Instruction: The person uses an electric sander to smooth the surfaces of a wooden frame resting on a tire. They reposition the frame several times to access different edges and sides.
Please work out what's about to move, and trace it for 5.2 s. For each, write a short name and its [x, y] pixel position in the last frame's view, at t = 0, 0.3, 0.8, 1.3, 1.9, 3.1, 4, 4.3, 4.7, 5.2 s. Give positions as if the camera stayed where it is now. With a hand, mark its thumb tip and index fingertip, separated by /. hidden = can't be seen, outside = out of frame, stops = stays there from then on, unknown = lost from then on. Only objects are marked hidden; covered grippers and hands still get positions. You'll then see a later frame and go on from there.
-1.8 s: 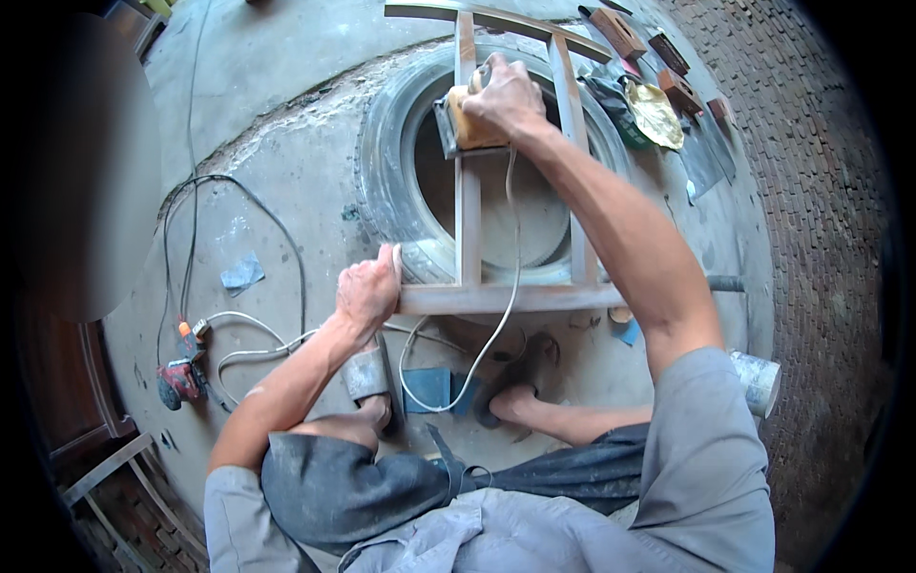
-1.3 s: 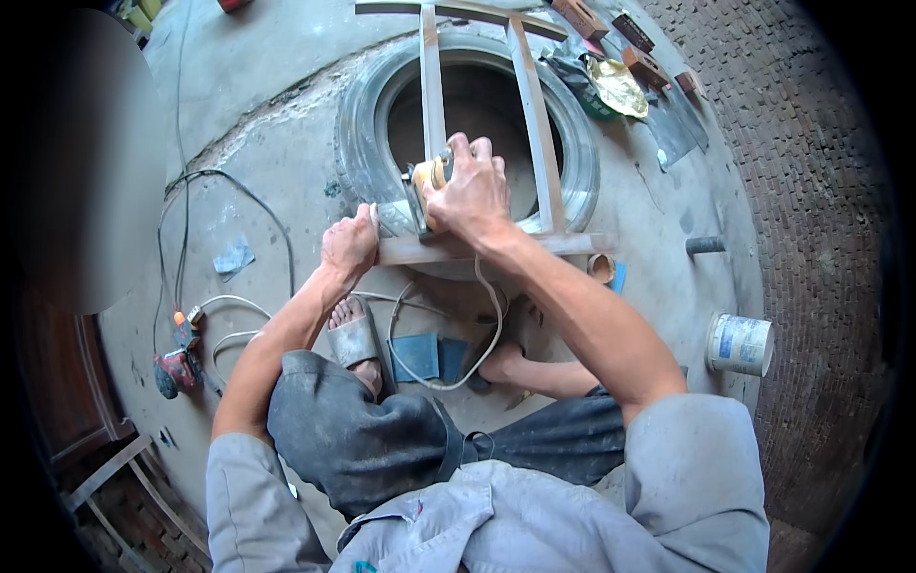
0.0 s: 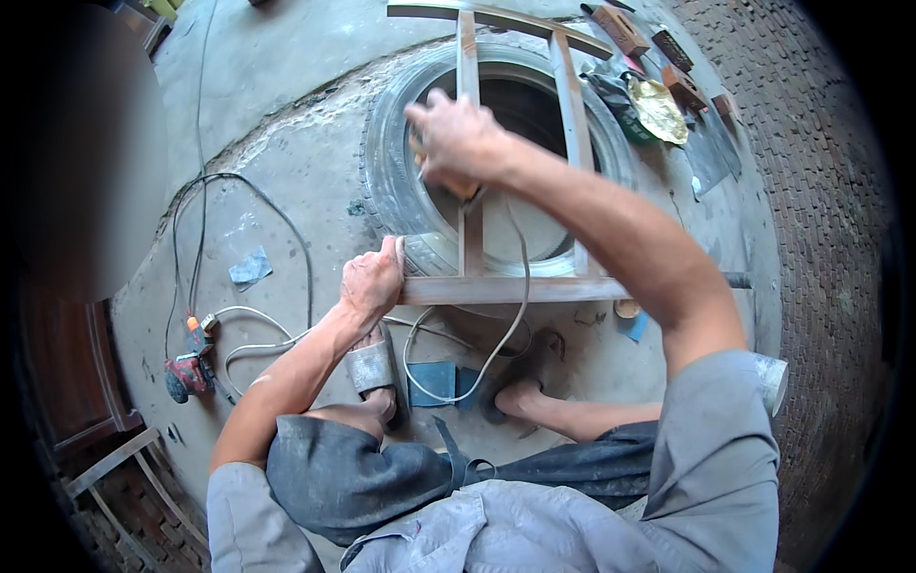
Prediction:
yellow electric sander: [444, 162] [456, 224] [501, 100] [601, 232] [587, 119] [639, 290] [652, 341] [659, 340] [646, 365] [637, 383]
wooden frame: [521, 155] [521, 142] [526, 151] [527, 152] [528, 156] [530, 156] [477, 126] [495, 140] [517, 141] [508, 134]
left hand: [401, 244]/[390, 253] [396, 247]/[388, 249] [397, 253]/[389, 260] [394, 244]/[385, 250] [397, 260]/[390, 265] [417, 301]/[409, 271] [520, 169]/[500, 156] [516, 199]/[503, 184] [433, 191]/[439, 169] [521, 186]/[530, 180]
right hand: [427, 167]/[423, 126] [460, 227]/[471, 185] [492, 79]/[512, 50] [610, 223]/[631, 200] [582, 97]/[604, 77] [649, 282]/[670, 267] [650, 354]/[676, 326] [661, 354]/[686, 329] [649, 384]/[673, 353] [639, 399]/[662, 369]

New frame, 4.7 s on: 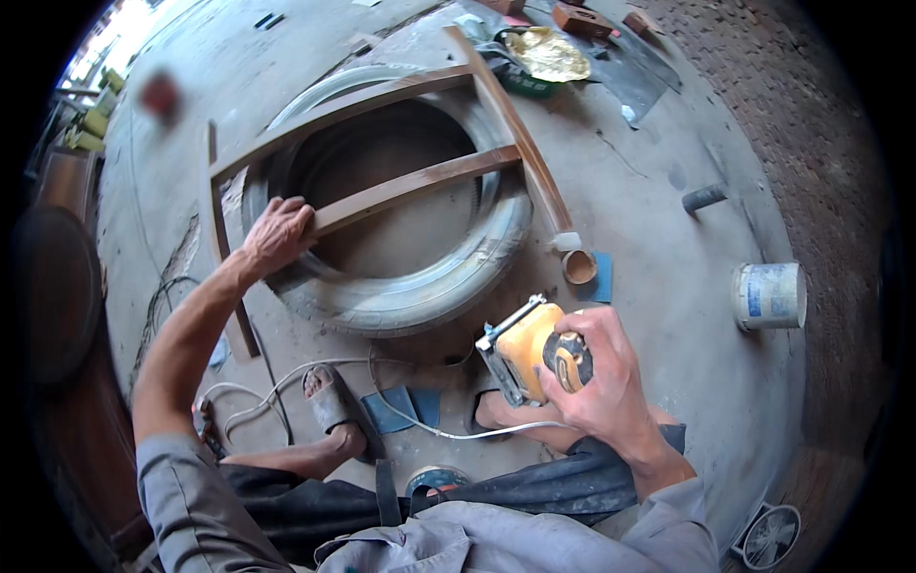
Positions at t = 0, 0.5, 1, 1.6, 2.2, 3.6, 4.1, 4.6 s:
yellow electric sander: [531, 352] [534, 374] [521, 393] [541, 379] [546, 359] [450, 220] [445, 203] [400, 136]
wooden frame: [369, 160] [358, 158] [344, 183] [330, 176] [340, 187] [326, 198] [337, 187] [348, 192]
left hand: [310, 241]/[307, 220] [392, 201]/[400, 190] [317, 237]/[335, 231] [470, 235]/[450, 220] [429, 327]/[423, 277] [370, 331]/[338, 298] [348, 286]/[322, 271] [294, 263]/[275, 247]
right hand: [549, 373]/[565, 329] [547, 391]/[562, 351] [535, 412]/[546, 369] [554, 394]/[571, 355] [559, 361]/[579, 327] [450, 203]/[460, 172] [442, 187]/[451, 154] [380, 121]/[391, 87]

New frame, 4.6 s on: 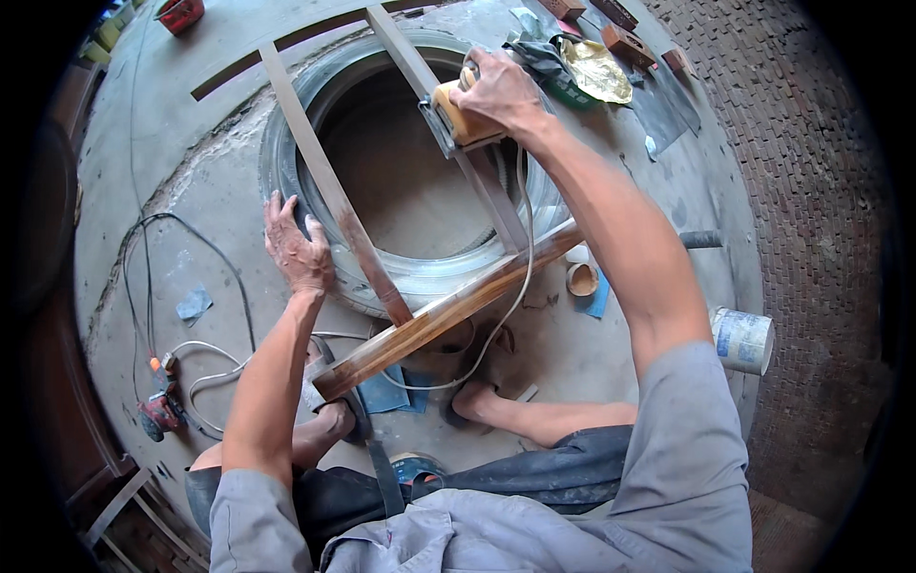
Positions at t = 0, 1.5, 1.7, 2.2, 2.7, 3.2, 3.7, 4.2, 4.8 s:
yellow electric sander: [464, 113] [484, 182] [506, 231] [507, 234] [497, 210] [432, 105] [486, 209] [505, 159] [533, 223]
right hand: [449, 93]/[467, 61] [487, 166]/[502, 134] [515, 216]/[527, 187] [518, 222]/[527, 194] [504, 197]/[513, 169] [413, 89]/[422, 61] [504, 221]/[482, 199] [513, 135]/[527, 127] [541, 207]/[557, 182]

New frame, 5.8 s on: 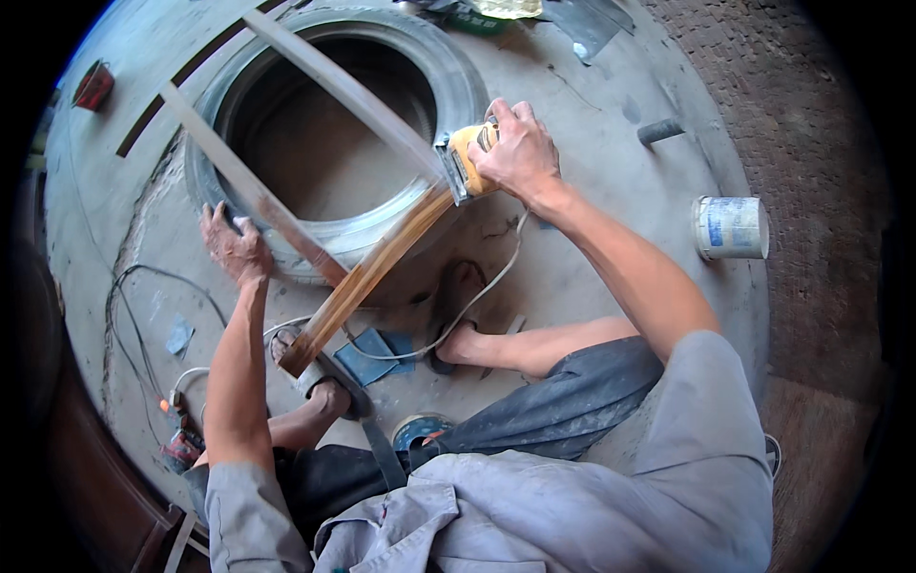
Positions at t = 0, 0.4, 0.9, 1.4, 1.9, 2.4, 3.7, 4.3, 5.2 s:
yellow electric sander: [467, 160] [446, 189] [517, 130] [387, 261] [339, 276] [259, 180] [266, 202] [331, 241] [321, 244]
left hand: [240, 219]/[221, 203] [243, 217]/[222, 199] [247, 219]/[227, 201] [237, 225]/[228, 212] [425, 423]/[415, 401] [420, 413]/[404, 380] [426, 436]/[411, 405] [430, 442]/[418, 411] [433, 460]/[420, 429]
right hand: [477, 143]/[496, 118] [452, 176]/[464, 144] [519, 112]/[539, 93] [392, 252]/[391, 217] [339, 263]/[333, 228] [241, 169]/[239, 132] [249, 188]/[250, 152] [324, 223]/[326, 189] [319, 226]/[318, 194]

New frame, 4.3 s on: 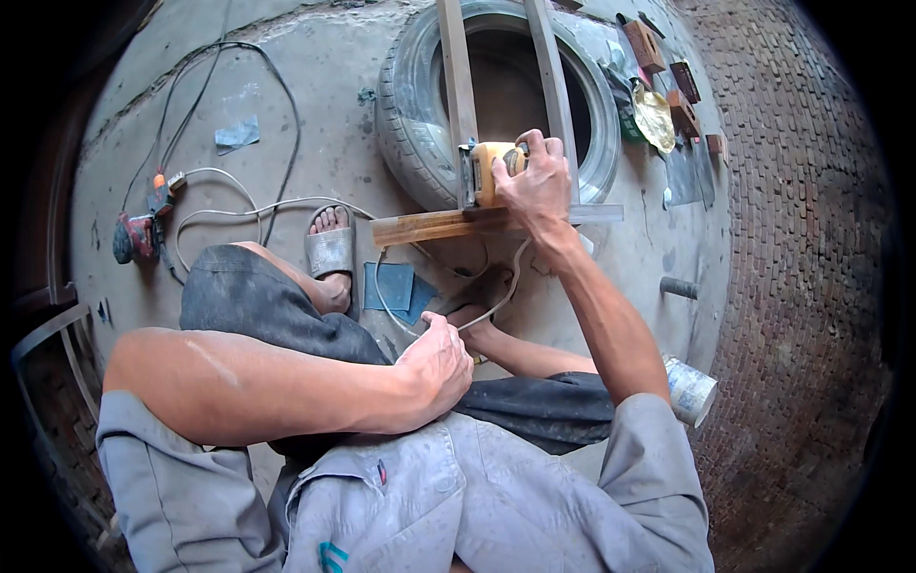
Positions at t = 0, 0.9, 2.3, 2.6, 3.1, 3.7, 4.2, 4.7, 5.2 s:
yellow electric sander: [490, 176] [485, 172] [469, 77] [469, 43] [465, 139] [464, 65] [445, 51] [471, 204] [548, 214]
left hand: [447, 378]/[450, 347] [447, 393]/[449, 361] [448, 409]/[455, 372] [451, 399]/[455, 362] [444, 396]/[446, 364] [454, 413]/[459, 372] [448, 378]/[449, 344] [415, 318]/[415, 300] [385, 233]/[406, 202]
right hand: [498, 162]/[520, 145] [496, 161]/[516, 142] [470, 57]/[492, 38] [472, 19]/[490, 5] [475, 127]/[493, 107] [466, 46]/[485, 28] [432, 26]/[435, 10] [481, 201]/[495, 177] [549, 203]/[569, 187]

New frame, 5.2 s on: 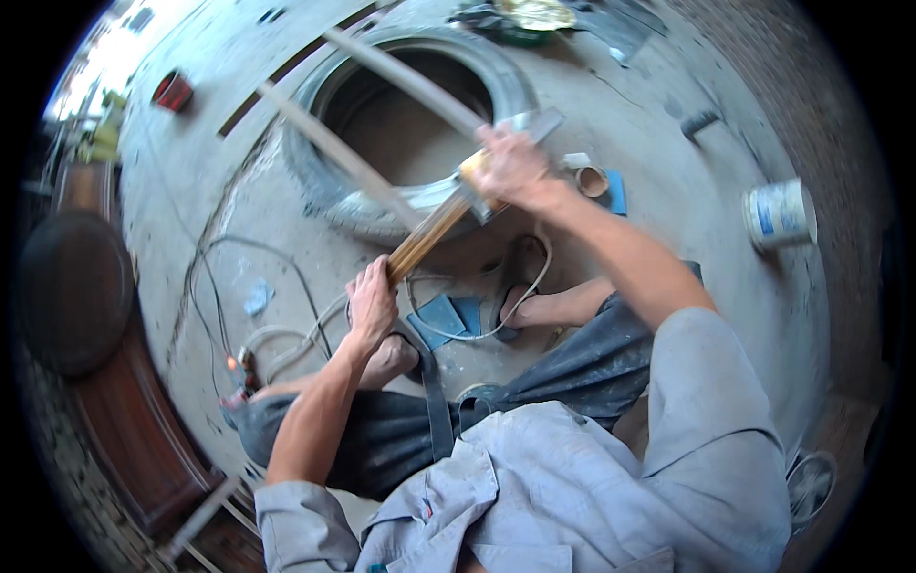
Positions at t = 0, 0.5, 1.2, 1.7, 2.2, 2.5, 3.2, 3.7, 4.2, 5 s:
yellow electric sander: [481, 178] [488, 175] [524, 136] [497, 149] [476, 158] [554, 118] [492, 155] [503, 167] [409, 237] [351, 292]
left hand: [389, 291]/[384, 259] [354, 302]/[352, 264] [366, 292]/[356, 270] [385, 277]/[358, 270] [380, 279]/[355, 273] [383, 280]/[359, 272] [385, 278]/[361, 269] [291, 250]/[271, 238] [286, 241]/[278, 240] [283, 219]/[275, 223]
right hand: [471, 170]/[477, 141] [487, 164]/[495, 149] [520, 123]/[533, 100] [494, 136]/[508, 112] [474, 145]/[487, 121] [549, 101]/[565, 81] [490, 144]/[499, 115] [508, 172]/[499, 148] [428, 237]/[405, 224] [368, 291]/[336, 279]

